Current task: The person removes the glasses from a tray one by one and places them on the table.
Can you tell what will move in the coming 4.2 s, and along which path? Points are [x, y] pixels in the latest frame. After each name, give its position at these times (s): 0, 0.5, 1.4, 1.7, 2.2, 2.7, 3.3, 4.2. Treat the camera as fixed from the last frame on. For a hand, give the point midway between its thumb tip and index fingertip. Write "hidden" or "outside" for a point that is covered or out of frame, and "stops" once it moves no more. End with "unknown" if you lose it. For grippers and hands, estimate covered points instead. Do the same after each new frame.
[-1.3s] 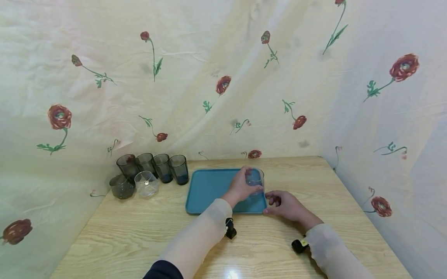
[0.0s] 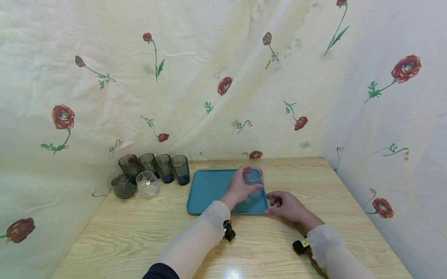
clear round glass: [254, 179] [247, 174] [225, 173] [217, 174] [203, 174] [187, 177] [171, 184] [168, 187]
left hand: [264, 175] [258, 172] [236, 170] [227, 170] [214, 171] [196, 173] [180, 179] [173, 184]

